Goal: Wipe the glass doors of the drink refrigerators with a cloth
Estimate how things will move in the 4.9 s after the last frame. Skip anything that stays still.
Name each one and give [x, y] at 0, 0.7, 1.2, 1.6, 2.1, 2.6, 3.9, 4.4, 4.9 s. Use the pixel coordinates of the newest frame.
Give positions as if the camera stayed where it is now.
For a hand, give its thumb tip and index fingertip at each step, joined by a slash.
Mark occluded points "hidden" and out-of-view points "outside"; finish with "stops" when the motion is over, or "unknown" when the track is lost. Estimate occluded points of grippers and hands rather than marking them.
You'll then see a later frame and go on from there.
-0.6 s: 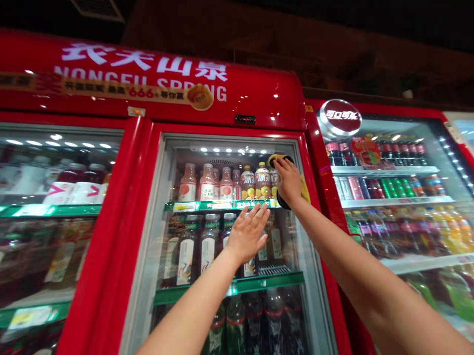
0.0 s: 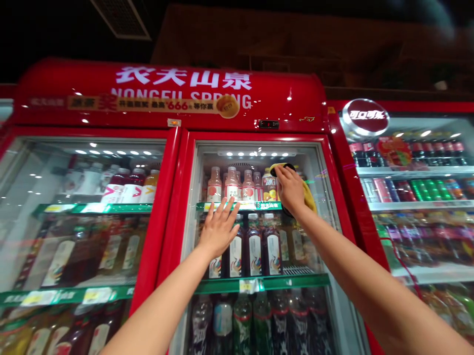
yellow and black cloth: [292, 186] [278, 203] [254, 206] [228, 203] [210, 201] [197, 209] [210, 195] [222, 186] [236, 193]
left hand: [239, 225]/[240, 204] [240, 228]/[240, 206] [220, 235]/[226, 213] [188, 238]/[189, 214] [190, 243]/[187, 217] [186, 243]/[175, 218] [187, 233]/[183, 208] [197, 207]/[194, 184] [215, 205]/[211, 184]
right hand: [280, 181]/[274, 168] [262, 197]/[252, 190] [242, 199]/[230, 191] [215, 199]/[205, 190] [193, 197]/[184, 189] [182, 208]/[167, 202] [192, 189]/[186, 178] [208, 181]/[200, 172] [224, 188]/[214, 179]

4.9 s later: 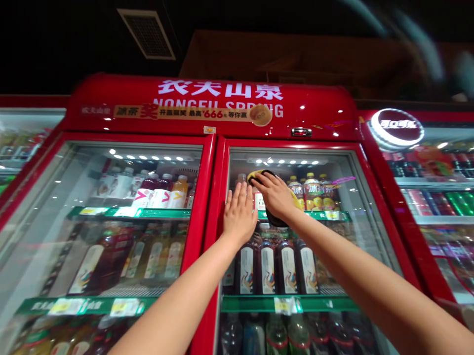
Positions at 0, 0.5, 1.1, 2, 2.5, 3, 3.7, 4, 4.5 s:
yellow and black cloth: [275, 197] [304, 195] [329, 183] [362, 186] [384, 207] [376, 194] [369, 194] [344, 177] [325, 182]
left hand: [255, 209]/[252, 186] [276, 214]/[277, 190] [308, 212]/[308, 190] [346, 215]/[347, 197] [344, 214]/[348, 196] [345, 214]/[347, 197] [345, 218]/[346, 198] [321, 218]/[318, 196] [292, 224]/[292, 200]
right hand: [262, 191]/[251, 182] [290, 191]/[279, 178] [319, 175]/[307, 165] [355, 179]/[341, 166] [378, 197]/[367, 180] [373, 183]/[361, 167] [355, 181]/[342, 173] [332, 166]/[321, 158] [312, 173]/[302, 165]

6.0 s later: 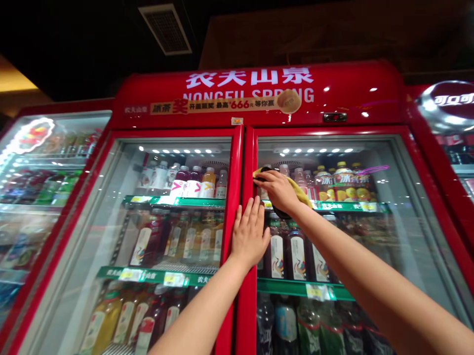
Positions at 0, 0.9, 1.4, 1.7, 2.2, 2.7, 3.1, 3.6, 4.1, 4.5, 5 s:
yellow and black cloth: [281, 190] [266, 183] [268, 206] [275, 237] [284, 316] outside [285, 282] outside outside outside hidden
red-framed glass refrigerator door: [341, 289] [341, 289] [341, 289] [341, 289] [341, 289] [341, 289] [341, 289] [341, 289] [341, 289] [374, 334] outside
left hand: [269, 228]/[263, 203] [264, 239]/[247, 211] [260, 250]/[244, 219] [250, 277]/[236, 245] [253, 352]/[237, 299] outside [262, 338]/[253, 287] [259, 345]/[262, 295] [245, 309]/[258, 275] [242, 327]/[256, 282] outside/[256, 290]
right hand: [264, 185]/[251, 181] [251, 170]/[242, 164] [252, 205]/[241, 195] [257, 244]/[243, 231] [263, 334]/[243, 314] outside [275, 282]/[258, 258] outside/[267, 335] [256, 347]/[258, 317] [249, 325]/[250, 324] outside

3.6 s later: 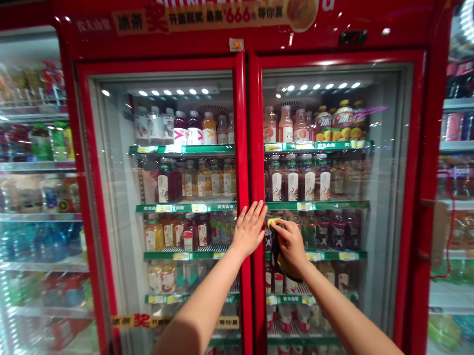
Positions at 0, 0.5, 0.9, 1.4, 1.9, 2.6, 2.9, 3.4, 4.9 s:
yellow and black cloth: [280, 250] [262, 262] [255, 262] [308, 346] hidden hidden hidden hidden hidden
red-framed glass refrigerator door: [333, 215] [333, 215] [334, 219] [401, 276] outside outside outside outside outside
left hand: [264, 230]/[266, 206] [255, 215]/[263, 195] [254, 223]/[261, 199] [291, 229]/[272, 191] unknown
right hand: [281, 234]/[269, 225] [263, 231]/[262, 220] [258, 222]/[258, 223] [291, 268]/[288, 264] unknown

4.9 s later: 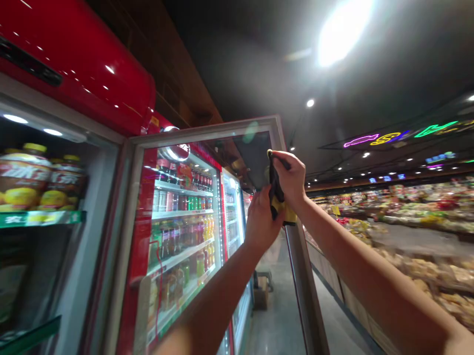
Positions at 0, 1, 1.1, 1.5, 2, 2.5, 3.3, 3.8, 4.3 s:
yellow and black cloth: [278, 192] [239, 177] [244, 179] [232, 204] [248, 168] [244, 172] [222, 197] [207, 198] [193, 192]
red-framed glass refrigerator door: [211, 301] [189, 284] [188, 287] [186, 288] [188, 287] [190, 287] [184, 301] [180, 304] [175, 308]
left hand: [280, 210]/[269, 184] [229, 204]/[229, 183] [226, 207]/[227, 187] [217, 221]/[217, 200] unknown
right hand: [274, 159]/[272, 154] [247, 190]/[236, 178] [254, 189]/[240, 180] [240, 216]/[229, 209] [250, 182]/[243, 170] [246, 183]/[241, 177] [228, 205]/[220, 198] [211, 204]/[204, 197] [196, 197]/[192, 192]

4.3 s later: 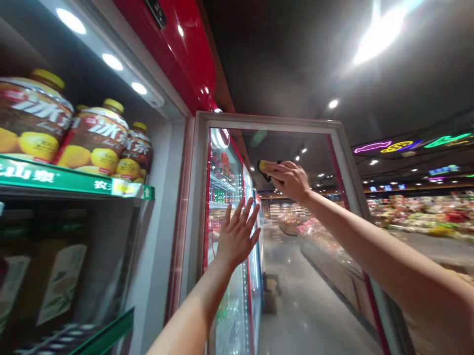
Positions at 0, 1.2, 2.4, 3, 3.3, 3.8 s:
yellow and black cloth: [268, 170] [240, 147] [194, 163] [193, 187] [210, 167] [212, 194]
red-framed glass refrigerator door: [281, 296] [278, 289] [278, 290] [292, 295] [296, 299] [310, 307]
left hand: [260, 230]/[261, 206] [259, 234]/[259, 211] [260, 237]/[258, 215] [235, 252]/[234, 225] [226, 256]/[218, 228] [224, 261]/[209, 233]
right hand: [274, 175]/[265, 170] [241, 154]/[238, 148] [205, 173]/[183, 166] [203, 185]/[188, 182] [213, 180]/[207, 177] [214, 205]/[206, 199]

